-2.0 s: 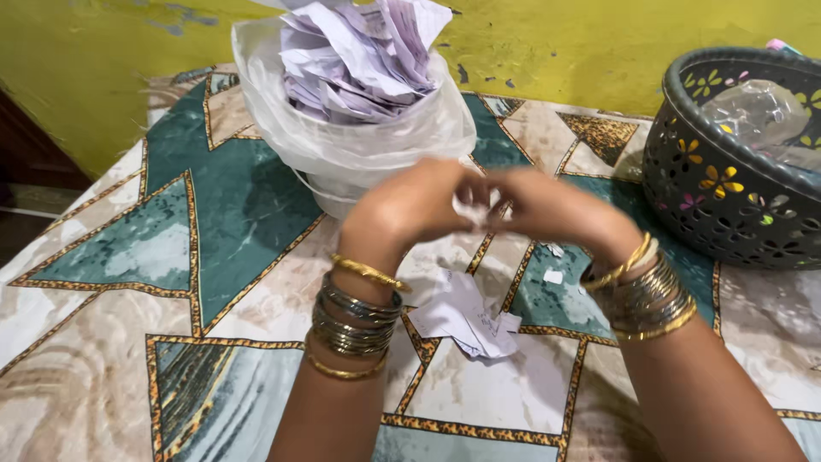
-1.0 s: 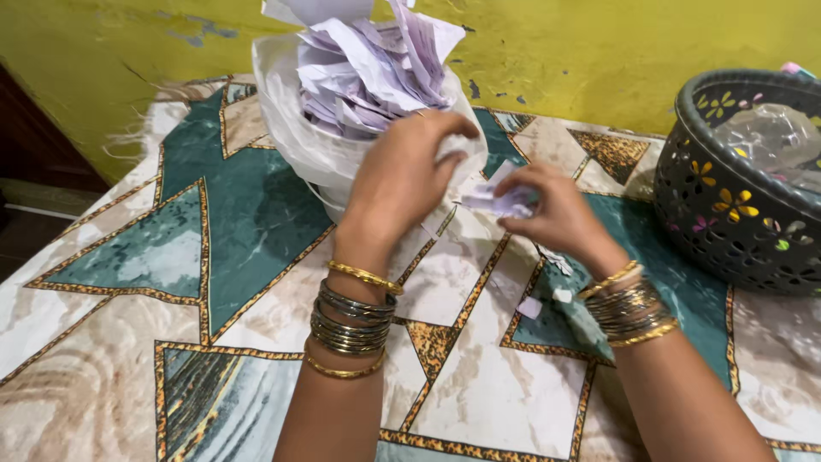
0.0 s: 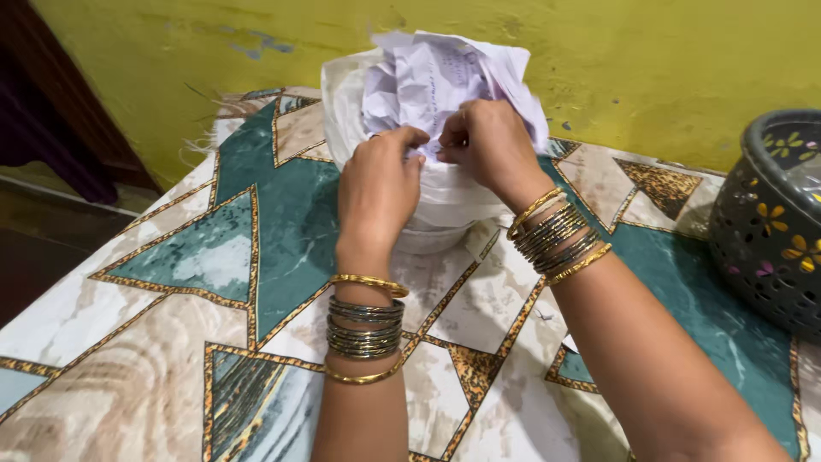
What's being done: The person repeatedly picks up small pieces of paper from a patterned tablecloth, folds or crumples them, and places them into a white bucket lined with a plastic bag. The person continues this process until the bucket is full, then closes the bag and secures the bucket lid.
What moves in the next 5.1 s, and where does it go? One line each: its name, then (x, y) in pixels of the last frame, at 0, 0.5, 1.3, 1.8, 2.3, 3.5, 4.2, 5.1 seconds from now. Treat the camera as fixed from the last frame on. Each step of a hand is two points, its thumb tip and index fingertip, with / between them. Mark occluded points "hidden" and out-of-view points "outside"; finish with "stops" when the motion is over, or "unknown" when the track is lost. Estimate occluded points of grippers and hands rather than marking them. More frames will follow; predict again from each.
translucent plastic bag: (430, 160) (430, 160) (430, 160) (430, 160) (421, 157) (419, 158) (442, 152) (442, 138)
bunch of torn white paper: (436, 144) (520, 265) (511, 270) (590, 176) (423, 116) (391, 122) (442, 133) hidden
left hand: (423, 152)/(424, 136) (431, 160)/(429, 136) (548, 224)/(562, 203) (467, 143)/(486, 126) (371, 142)/(321, 87) (360, 125)/(339, 84) (374, 139)/(371, 98) (356, 82)/(334, 39)
right hand: (444, 155)/(446, 142) (458, 156)/(452, 121) (521, 274)/(536, 223) (605, 186)/(623, 156) (471, 114)/(423, 87) (398, 140)/(381, 134) (513, 131)/(489, 139) (569, 60)/(551, 72)

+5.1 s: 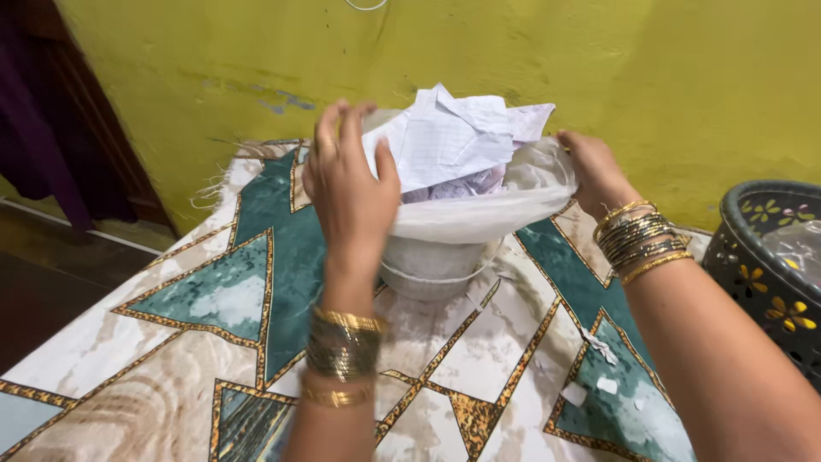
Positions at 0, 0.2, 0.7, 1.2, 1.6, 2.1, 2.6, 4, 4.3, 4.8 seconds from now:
translucent plastic bag: (449, 193) (454, 187) (458, 170) (460, 154) (469, 156) (469, 170) stops
twisted paper strip: (599, 345) (599, 345) (599, 345) (599, 345) (599, 345) (599, 345) (606, 343) (630, 360) (634, 324) (647, 223)
tiny white paper scrap: (607, 385) (607, 385) (607, 385) (607, 385) (607, 385) (607, 385) (607, 385) (607, 385) (607, 384) (610, 196)
left hand: (379, 145)/(364, 111) (376, 84)/(365, 82) (368, 74)/(356, 73) (450, 133)/(436, 116) (513, 237)/(507, 219) (544, 315)/(563, 315) (496, 329)/(504, 303) (567, 389)/(569, 385) (570, 383)/(569, 377) (560, 243)/(579, 229)
right hand: (561, 131)/(546, 140) (540, 135)/(524, 146) (553, 124)/(551, 134) (601, 113)/(600, 93) (591, 168)/(563, 157) (638, 262)/(630, 239) (602, 349)/(594, 336) (631, 370)/(620, 355) (614, 394)/(610, 388) (615, 215)/(616, 209)

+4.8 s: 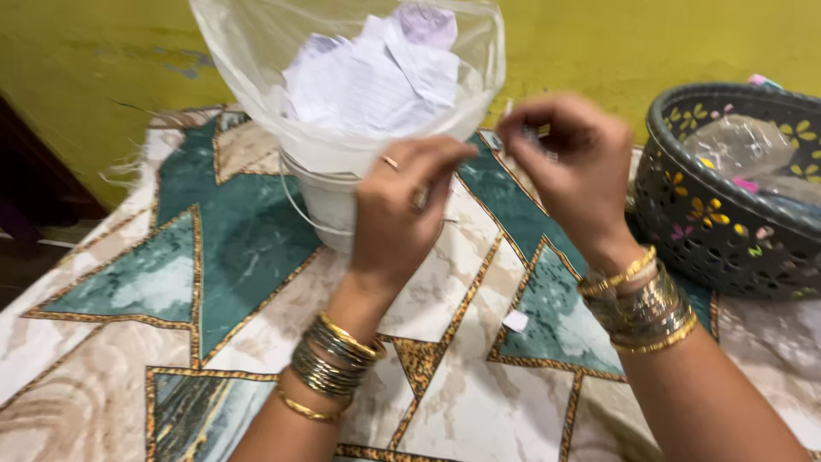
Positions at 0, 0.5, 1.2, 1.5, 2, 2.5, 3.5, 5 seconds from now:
small square paper scrap: (516, 321) (516, 321) (516, 321) (516, 321) (516, 321) (516, 321) (519, 316) (416, 136)
left hand: (452, 167)/(465, 149) (341, 39)/(341, 30) (470, 245)/(474, 238) (457, 237)/(460, 217) (443, 214)/(449, 213) (445, 216)/(449, 218) (517, 332)/(519, 304) (461, 120)/(466, 101)
right hand: (507, 130)/(508, 124) (404, 32)/(405, 15) (499, 216)/(498, 213) (477, 238)/(479, 210) (442, 202)/(449, 178) (449, 202)/(443, 188) (528, 268)/(522, 259) (516, 171)/(515, 156)

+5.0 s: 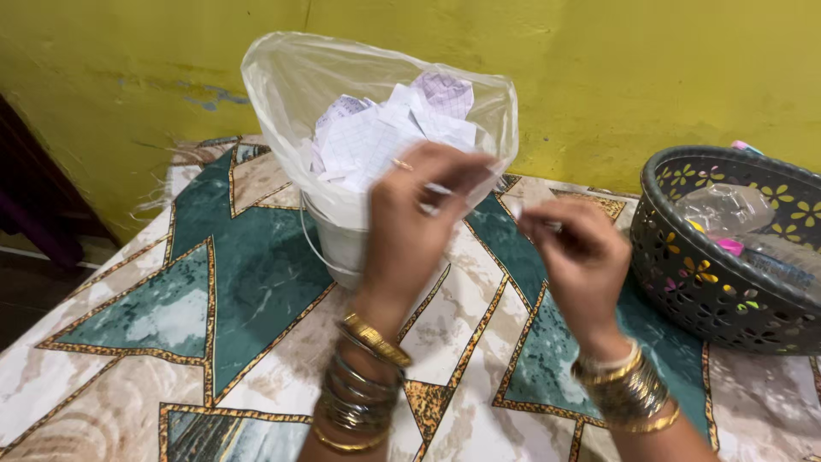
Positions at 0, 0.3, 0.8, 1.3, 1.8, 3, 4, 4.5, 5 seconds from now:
white plastic bucket: (349, 231) (349, 231) (349, 231) (349, 231) hidden hidden hidden hidden (385, 232)
small square paper scrap: (436, 193) (376, 108) hidden hidden hidden hidden hidden hidden hidden
left hand: (483, 183)/(488, 165) (383, 116)/(381, 88) (511, 240)/(526, 231) (508, 244)/(500, 221) (505, 241)/(496, 223) (506, 234)/(498, 219) (507, 240)/(502, 222) (499, 266)/(495, 239) (429, 316)/(436, 290)
right hand: (532, 225)/(532, 212) (420, 121)/(417, 107) (541, 162)/(540, 157) (523, 241)/(525, 220) (512, 241)/(514, 223) (511, 239)/(511, 221) (515, 243)/(514, 223) (504, 261)/(497, 233) (464, 238)/(456, 232)

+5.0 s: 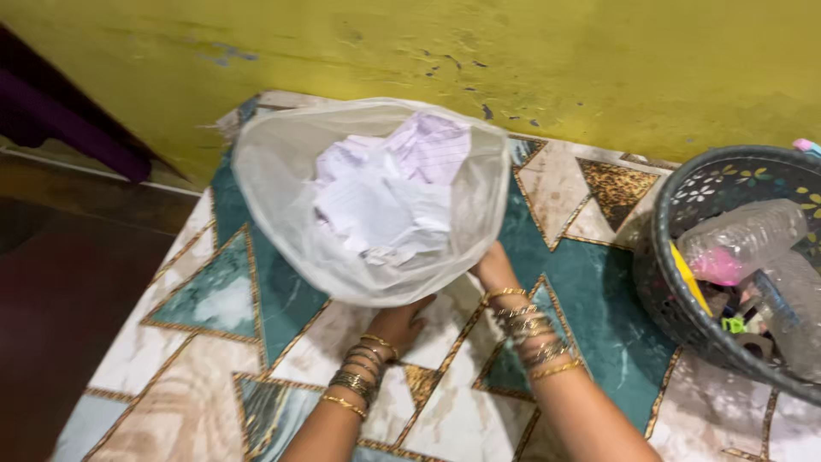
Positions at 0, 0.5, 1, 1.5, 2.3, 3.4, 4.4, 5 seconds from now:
white plastic bucket: (385, 244) (397, 234) (374, 247) (297, 295) (235, 324) (241, 316) stops
translucent plastic bag: (372, 201) (389, 196) (360, 215) (275, 263) (193, 292) (139, 292) (272, 271) (270, 279)
left hand: (423, 319)/(432, 293) (303, 245)/(309, 232) (281, 251)/(294, 242) (193, 325)/(197, 314) (194, 378)/(79, 304) (43, 333)/(54, 269) (250, 259)/(253, 250) (248, 286)/(243, 260)
right hand: (463, 242)/(458, 230) (467, 228)/(461, 224) (426, 242)/(429, 220) (362, 277)/(360, 269) (228, 362)/(231, 299) (188, 314)/(133, 230) (293, 272)/(294, 252) (279, 285)/(261, 242)

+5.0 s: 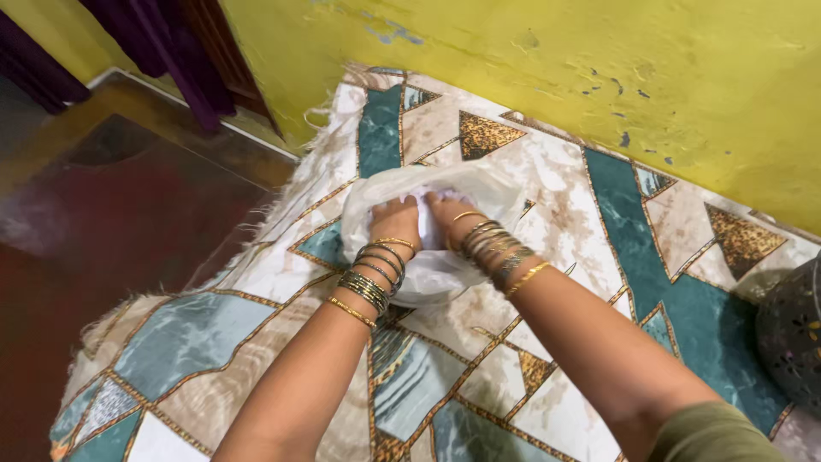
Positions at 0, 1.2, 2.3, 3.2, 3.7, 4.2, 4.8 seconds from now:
white plastic bucket: (421, 263) (421, 263) (421, 263) (421, 263) (421, 263) (410, 278) (423, 274)
translucent plastic bag: (430, 231) (408, 234) (416, 224) (409, 232) (408, 237) (407, 245) (427, 275)
left hand: (411, 232)/(410, 208) (419, 256)/(386, 175) (429, 268)/(427, 199) (438, 253)/(419, 206) (432, 259)/(411, 211) (440, 259)/(407, 235) (395, 256)/(397, 260)
right hand: (437, 239)/(429, 195) (425, 240)/(428, 227) (440, 270)/(430, 222) (440, 226)/(437, 202) (458, 292)/(432, 274) (469, 271)/(462, 268) (479, 217)/(465, 226)

